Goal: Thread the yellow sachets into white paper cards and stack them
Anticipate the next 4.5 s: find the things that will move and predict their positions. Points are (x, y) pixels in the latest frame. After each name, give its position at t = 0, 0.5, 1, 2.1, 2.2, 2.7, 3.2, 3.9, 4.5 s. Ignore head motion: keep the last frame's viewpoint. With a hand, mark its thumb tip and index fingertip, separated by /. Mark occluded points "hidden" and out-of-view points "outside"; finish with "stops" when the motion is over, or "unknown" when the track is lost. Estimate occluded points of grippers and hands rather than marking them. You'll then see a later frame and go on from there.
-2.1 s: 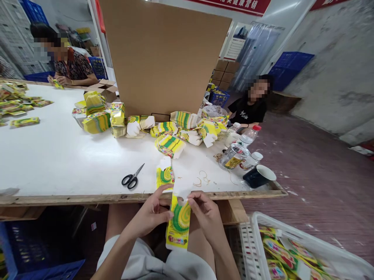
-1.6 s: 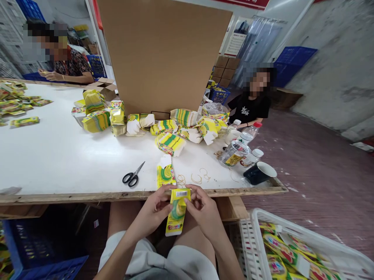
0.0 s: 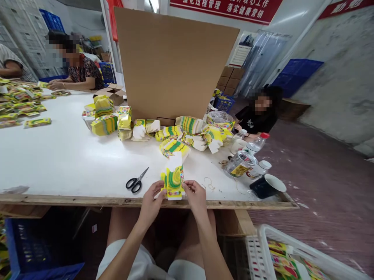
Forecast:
yellow-green paper carton: (174, 180) (173, 207) (177, 205) (181, 218) (180, 218) (179, 217) hidden hidden hidden
yellow-green paper carton: hidden (168, 181) (168, 181) (168, 181) (168, 181) (168, 181) (168, 181) (173, 181) (170, 204)
left hand: (167, 190)/(167, 183) (169, 197)/(176, 192) (174, 199)/(170, 187) (180, 213)/(182, 192) (179, 212)/(180, 190) (178, 211)/(179, 193) (169, 193)/(172, 186) (164, 188)/(166, 182) (169, 195)/(175, 194)
right hand: (182, 182)/(183, 185) (179, 203)/(177, 201) (180, 203)/(180, 205) (186, 205)/(185, 193) (185, 207)/(184, 193) (187, 201)/(184, 193) (269, 221)/(270, 215) (182, 185)/(183, 185) (176, 203)/(175, 204)

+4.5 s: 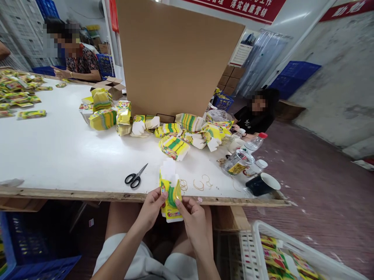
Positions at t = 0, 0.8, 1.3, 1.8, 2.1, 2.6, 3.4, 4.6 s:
yellow-green paper carton: (172, 199) (181, 222) (180, 213) (183, 215) (183, 220) hidden hidden hidden
yellow-green paper carton: hidden (169, 177) (169, 177) (169, 177) (169, 177) (168, 177) (169, 174) (173, 209)
left hand: (170, 191)/(175, 190) (178, 212)/(175, 194) (177, 206)/(180, 191) (181, 208)/(182, 189) (179, 210)/(180, 194) (170, 191)/(171, 182) (169, 192)/(170, 182) (171, 196)/(177, 191)
right hand: (176, 199)/(175, 200) (188, 196)/(186, 200) (186, 201)/(184, 191) (184, 204)/(185, 190) (188, 202)/(186, 196) unknown

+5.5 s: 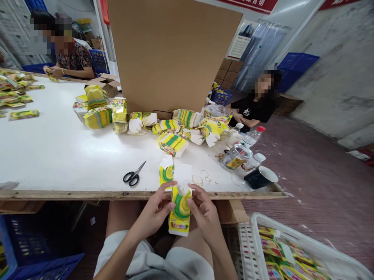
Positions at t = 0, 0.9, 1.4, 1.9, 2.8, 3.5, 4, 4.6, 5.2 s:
yellow-green paper carton: (167, 173) (167, 173) (167, 173) (168, 175) (170, 190) (174, 195) (178, 218) (178, 212) (183, 215)
left hand: (177, 203)/(176, 185) (182, 206)/(187, 191) (184, 208)/(183, 189) (173, 191)/(174, 180) (161, 183)/(166, 179) (171, 190)/(167, 177) (175, 212)/(176, 187) (178, 208)/(179, 191) (184, 210)/(182, 192)
right hand: (189, 199)/(189, 187) (188, 200)/(188, 190) (187, 200)/(187, 189) (264, 217)/(268, 211) (179, 186)/(179, 185) (177, 196)/(178, 197) (188, 201)/(187, 202) (184, 201)/(183, 190) (189, 199)/(188, 192)

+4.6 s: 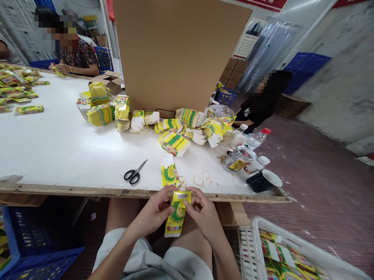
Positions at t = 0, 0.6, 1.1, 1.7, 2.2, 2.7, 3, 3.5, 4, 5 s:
yellow-green paper carton: (169, 173) (169, 173) (169, 174) (172, 172) (171, 190) (174, 189) (177, 202) (181, 209) (179, 206) hidden
left hand: (178, 209)/(180, 191) (184, 211)/(183, 192) (169, 189)/(172, 182) (168, 181)/(169, 176) (168, 184)/(175, 179) (172, 185)/(166, 169) (174, 195)/(172, 181) (177, 203)/(175, 182) (178, 201)/(177, 183) (171, 184)/(173, 175)
right hand: (184, 202)/(183, 190) (189, 200)/(188, 193) (206, 198)/(206, 196) (181, 172)/(181, 174) (177, 187)/(176, 184) (179, 188)/(183, 180) (185, 190)/(185, 180) (188, 189)/(185, 190) (185, 196)/(184, 185) unknown

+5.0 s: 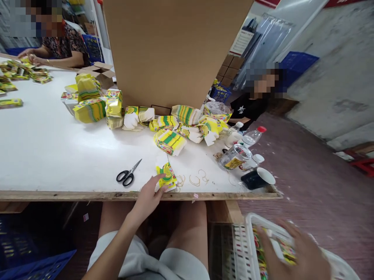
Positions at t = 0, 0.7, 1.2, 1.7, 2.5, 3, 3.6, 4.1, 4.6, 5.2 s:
yellow-green paper carton: (167, 176) (165, 172) (168, 201) (173, 204) (177, 216) (177, 219) hidden hidden hidden hidden
yellow-green paper carton: hidden hidden hidden (170, 177) (170, 177) (170, 177) (169, 177) (168, 174) (169, 197) (165, 205)
left hand: (167, 186)/(169, 176) (165, 188)/(169, 181) (165, 191)/(175, 186) (170, 198)/(165, 179) (175, 211)/(179, 192) (177, 213)/(179, 191) (169, 196)/(173, 185) (170, 196)/(173, 188) (165, 190)/(174, 182) (165, 189)/(173, 191)

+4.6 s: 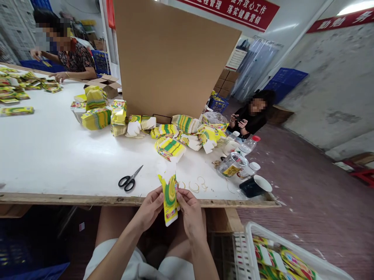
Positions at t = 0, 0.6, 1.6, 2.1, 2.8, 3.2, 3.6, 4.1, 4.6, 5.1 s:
yellow-green paper carton: (169, 200) (166, 207) (169, 214) (169, 221) (167, 218) (175, 217) (183, 219) (186, 229) (183, 224) (244, 240)
left hand: (166, 193)/(174, 186) (166, 193)/(173, 195) (170, 199)/(179, 200) (175, 206)/(181, 211) (175, 206)/(181, 202) (177, 201)/(180, 198) (180, 213)/(178, 191) (184, 221)/(184, 198) (184, 218)/(185, 199) (192, 220)/(192, 198)
right hand: (178, 192)/(176, 191) (176, 202)/(174, 202) (177, 207)/(183, 189) (182, 216)/(184, 210) (180, 214)/(182, 198) (180, 206)/(179, 207) (191, 211)/(192, 196) (203, 205)/(201, 198) (186, 213)/(187, 199) (246, 229)/(244, 220)

